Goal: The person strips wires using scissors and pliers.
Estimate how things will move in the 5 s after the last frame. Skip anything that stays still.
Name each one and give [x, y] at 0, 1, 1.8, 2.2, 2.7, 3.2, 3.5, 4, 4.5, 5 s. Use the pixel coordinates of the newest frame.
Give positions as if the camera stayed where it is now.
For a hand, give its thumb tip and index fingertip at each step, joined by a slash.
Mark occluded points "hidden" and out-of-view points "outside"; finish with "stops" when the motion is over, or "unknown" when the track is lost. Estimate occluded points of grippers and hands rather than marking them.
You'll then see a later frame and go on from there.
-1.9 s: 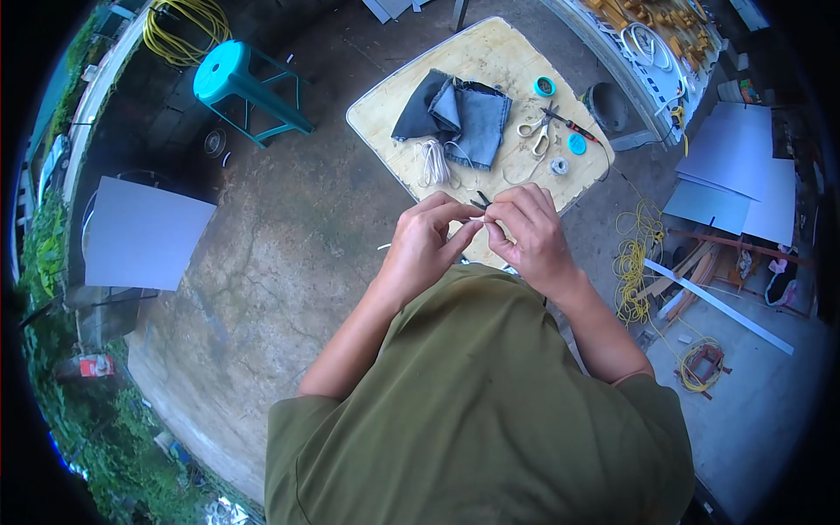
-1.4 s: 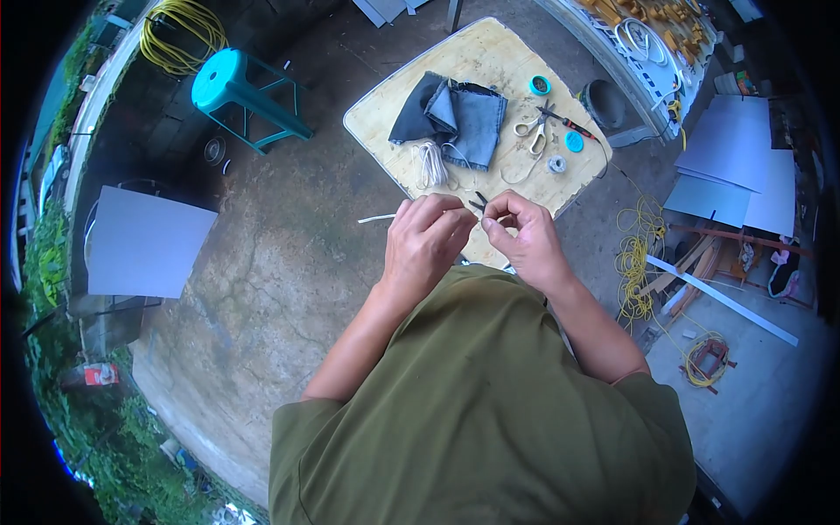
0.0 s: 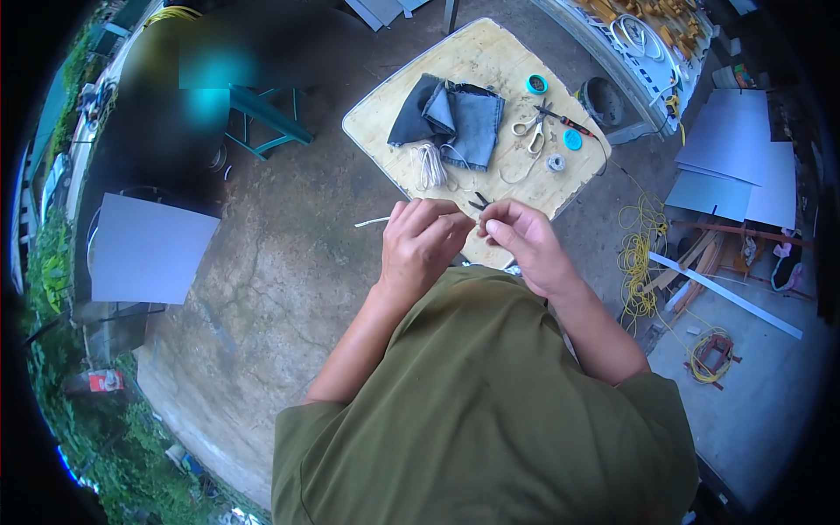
short white wire: [383, 219] [456, 217] [459, 223] [450, 229] [455, 232] [450, 242] [449, 238] [487, 232] [574, 269] [639, 308]
left hand: [461, 231]/[465, 222] [466, 224]/[463, 218] [468, 227]/[468, 217] [429, 181]/[431, 177] [437, 181]/[436, 180] [434, 189]/[434, 190] [437, 194]/[436, 190] [478, 241]/[475, 230] [566, 273]/[563, 267] [633, 312]/[630, 306]
right hand: [488, 229]/[485, 221] [492, 221]/[497, 206] [488, 227]/[494, 224] [490, 219]/[489, 205] [478, 253]/[479, 245] [476, 259]/[468, 245] [457, 258]/[453, 249] [473, 250]/[476, 240] [580, 274]/[576, 268] [648, 312]/[647, 310]

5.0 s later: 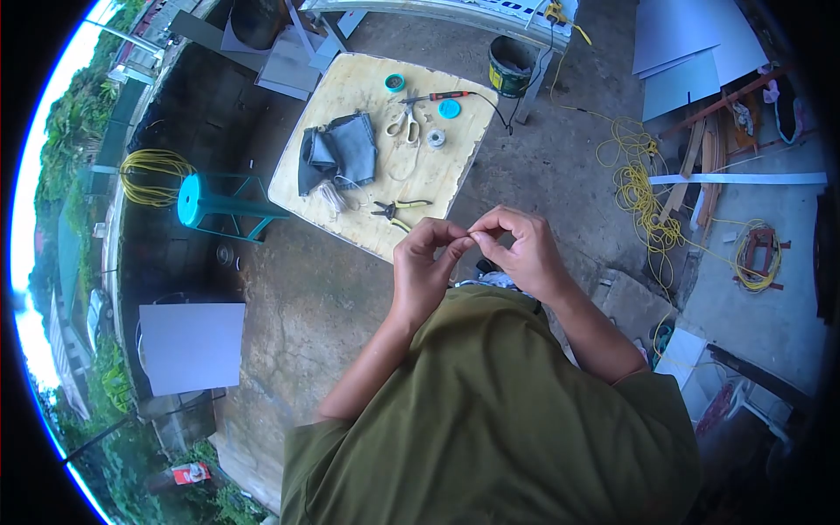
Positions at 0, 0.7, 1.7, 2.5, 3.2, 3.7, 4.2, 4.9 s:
short white wire: [469, 235] [500, 250] [349, 236] [301, 243] [506, 168] hidden hidden [746, 145]
yellow-handled wire stripper pliers: [392, 210] [392, 210] [392, 210] [397, 212] [541, 189] [680, 228] [720, 195] [742, 188]
left hand: [470, 243]/[462, 238] [499, 253]/[498, 250] [334, 252]/[341, 228] [300, 246]/[315, 247] [525, 179]/[523, 174] [688, 199]/[684, 203] [733, 155]/[732, 161] [751, 156]/[749, 156]
right hand: [480, 235]/[479, 232] [510, 248]/[508, 248] [366, 223]/[365, 223] [415, 209]/[411, 201] [552, 209]/[545, 201] [675, 244]/[679, 226] [719, 194]/[721, 197] [742, 197]/[743, 182]

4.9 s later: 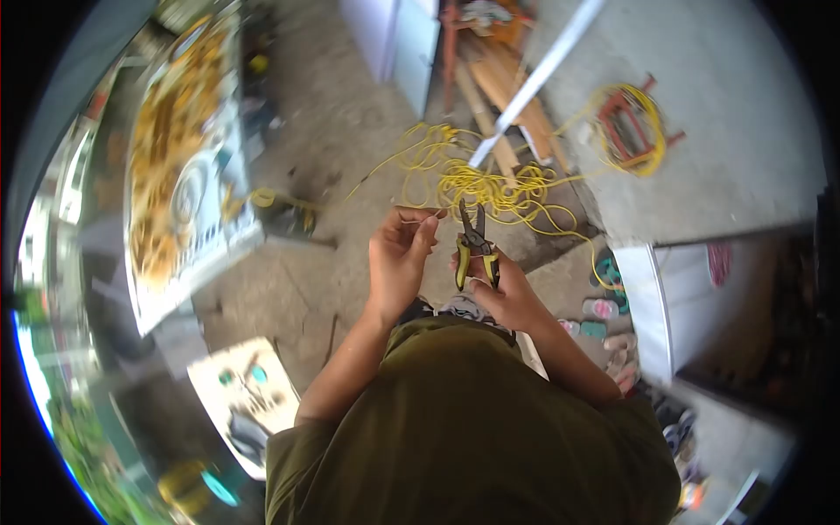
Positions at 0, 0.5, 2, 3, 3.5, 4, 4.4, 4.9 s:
short white wire: [409, 219] [353, 386] [341, 518] [276, 512] [248, 500] [247, 496] [250, 503] [255, 508]
yellow-handled wire stripper pliers: [475, 245] [424, 380] [367, 509] [274, 511] [249, 498] [245, 496] [251, 501] [257, 504]
left hand: [433, 221]/[432, 219] [384, 375]/[373, 372] [347, 519]/[339, 516] [269, 507]/[268, 503] [245, 498]/[245, 495] [243, 493]/[244, 491] [247, 500]/[247, 498] [250, 505]/[252, 502]
right hand: [473, 281]/[464, 250] [440, 392]/[424, 380] [392, 505]/[374, 497] [295, 511]/[282, 497] [267, 497]/[253, 485] [260, 493]/[249, 482] [264, 498]/[257, 487] [269, 500]/[262, 491]

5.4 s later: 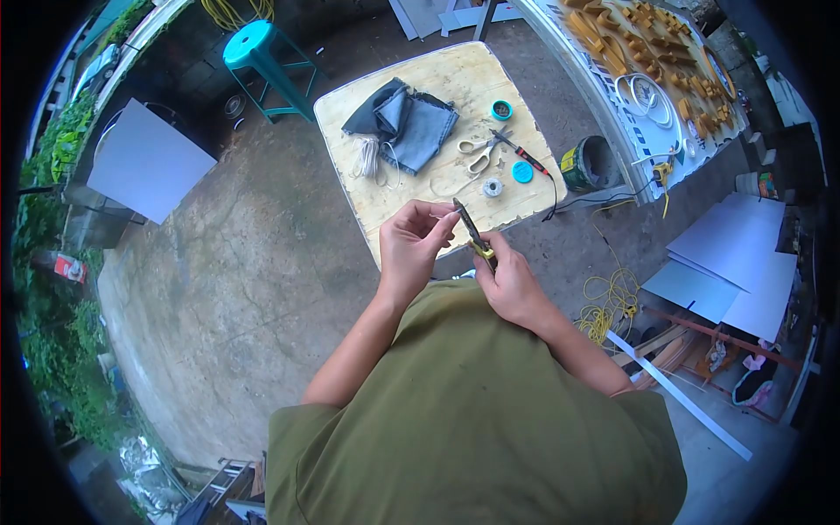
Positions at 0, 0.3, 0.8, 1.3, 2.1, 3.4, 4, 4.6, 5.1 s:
short white wire: [438, 218] [451, 221] [444, 259] [446, 218] [428, 219] [413, 214] [416, 220] stops
yellow-handled wire stripper pliers: [479, 243] [480, 240] [489, 233] [500, 204] [475, 203] [449, 237] [454, 239] stops
left hand: [454, 215]/[449, 212] [468, 224]/[454, 227] [476, 230]/[432, 254] [448, 232]/[437, 221] [423, 221]/[425, 218] [420, 216]/[416, 208] [424, 218]/[418, 213] stops
right hand: [476, 261]/[479, 241] [477, 259]/[480, 239] [478, 254]/[477, 241] [472, 236]/[478, 209] [458, 234]/[456, 205] [445, 265]/[444, 240] [450, 261]/[456, 232] [453, 257]/[458, 235] [456, 257]/[460, 237]

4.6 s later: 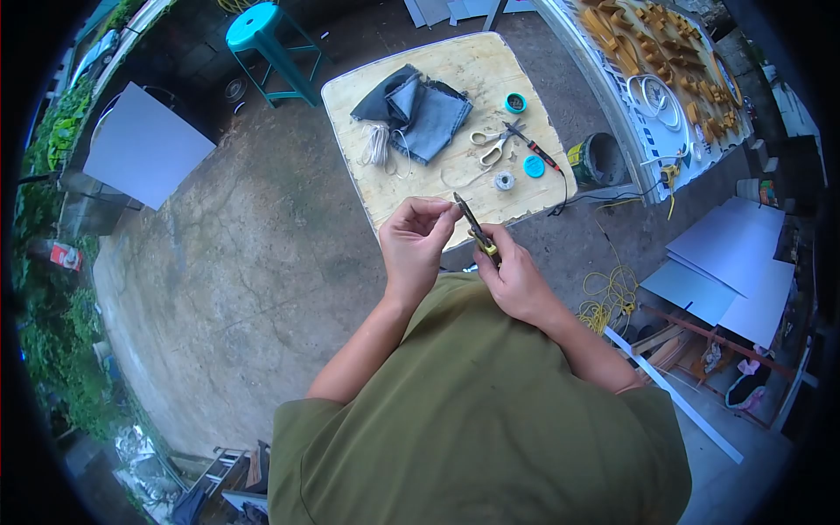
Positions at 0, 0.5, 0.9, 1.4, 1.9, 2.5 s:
short white wire: [444, 214] [445, 212] [449, 218] [439, 225] [359, 202] [354, 204]
yellow-handled wire stripper pliers: [480, 236] [480, 236] [478, 235] [472, 237] [492, 214] [440, 229]
left hand: [452, 211]/[447, 207] [453, 211]/[448, 207] [478, 227]/[451, 235] [470, 224]/[425, 249] [403, 221]/[370, 237] [362, 210]/[375, 213]
right hand: [477, 255]/[481, 232] [478, 254]/[482, 233] [475, 255]/[477, 235] [466, 256]/[468, 235] [476, 232]/[470, 218] [443, 249]/[452, 215]

